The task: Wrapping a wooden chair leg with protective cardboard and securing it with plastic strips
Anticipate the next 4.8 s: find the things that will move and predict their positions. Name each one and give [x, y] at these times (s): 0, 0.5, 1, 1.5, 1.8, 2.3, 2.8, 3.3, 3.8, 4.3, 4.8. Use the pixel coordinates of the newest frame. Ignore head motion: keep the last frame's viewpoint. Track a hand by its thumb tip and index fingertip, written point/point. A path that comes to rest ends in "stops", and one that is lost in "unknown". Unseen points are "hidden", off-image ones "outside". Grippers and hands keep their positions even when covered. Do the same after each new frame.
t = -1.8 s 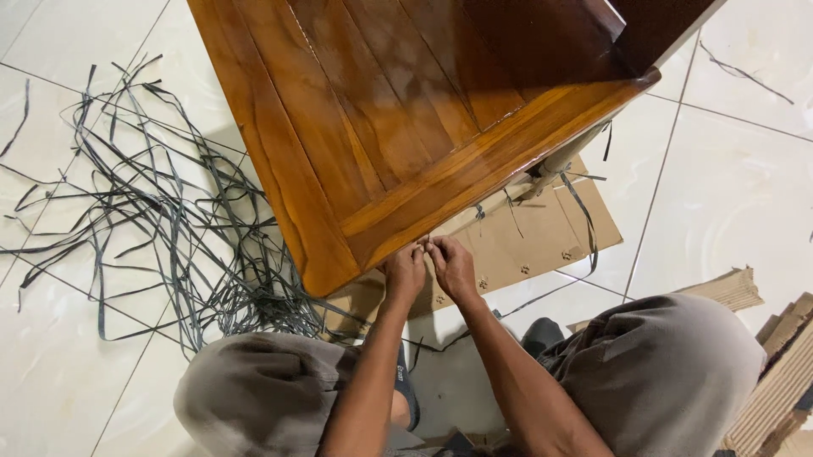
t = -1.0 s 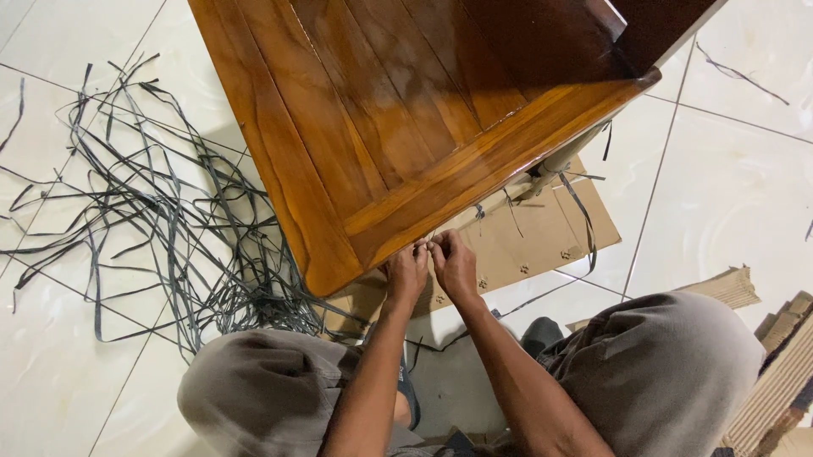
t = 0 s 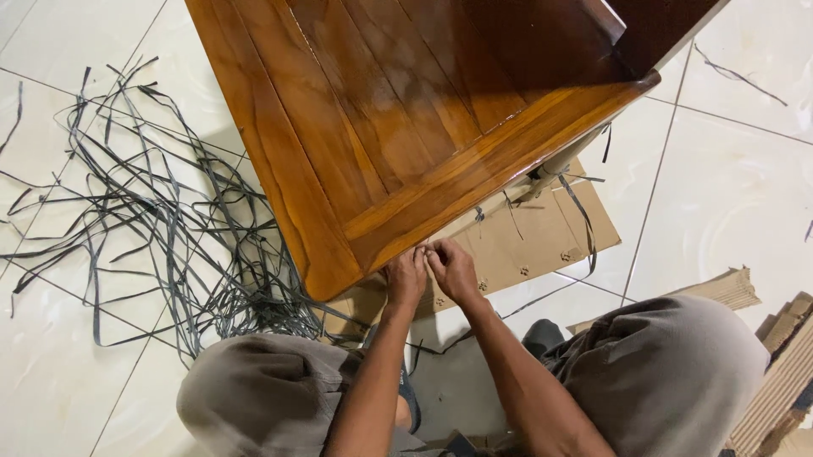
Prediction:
varnished wooden chair: [409, 112] [409, 112] [409, 112] [409, 112] [409, 112] [409, 112] [409, 112] [409, 112] [424, 132] [461, 87] [457, 81]
short black plastic tie: [426, 249] [428, 248] [426, 250] [427, 255] [429, 259] [427, 263] [427, 253] [434, 261] [435, 279] [484, 253] [491, 228]
left hand: [420, 251]/[422, 246] [423, 254]/[426, 246] [422, 255]/[424, 251] [416, 254]/[416, 253] [417, 254]/[415, 252] [419, 250]/[415, 248] [420, 250]/[422, 245] [430, 300]/[427, 286] [383, 295]/[350, 302] [456, 260]/[435, 233] [450, 287]/[419, 267]
right hand: [428, 254]/[427, 250] [431, 253]/[429, 253] [428, 255]/[428, 258] [432, 261]/[434, 264] [435, 265]/[435, 267] [433, 270]/[435, 275] [445, 281]/[446, 283] [539, 216]/[566, 189] [494, 206]/[573, 177] [574, 136]/[617, 84] [510, 276]/[517, 269]

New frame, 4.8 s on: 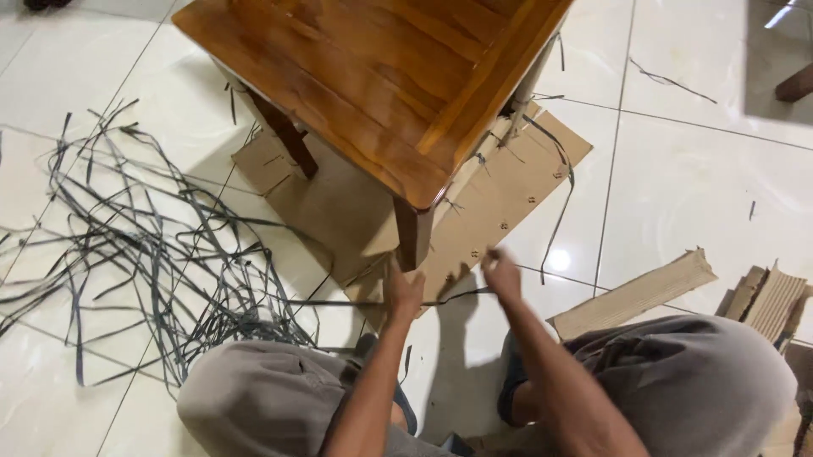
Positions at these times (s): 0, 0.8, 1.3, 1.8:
varnished wooden chair: [394, 57] [362, 69] stops
long black plastic strip: [438, 302] [454, 358] [442, 354] outside
long narrow cardboard strip: [634, 294] [634, 294] [634, 294] [616, 312]
left hand: [424, 271]/[394, 257] [457, 309]/[456, 298] [511, 321]/[512, 314] [535, 338]/[542, 327]
right hand: [482, 258]/[488, 252] [467, 352]/[459, 338] [458, 380]/[458, 373] [500, 364]/[505, 356]

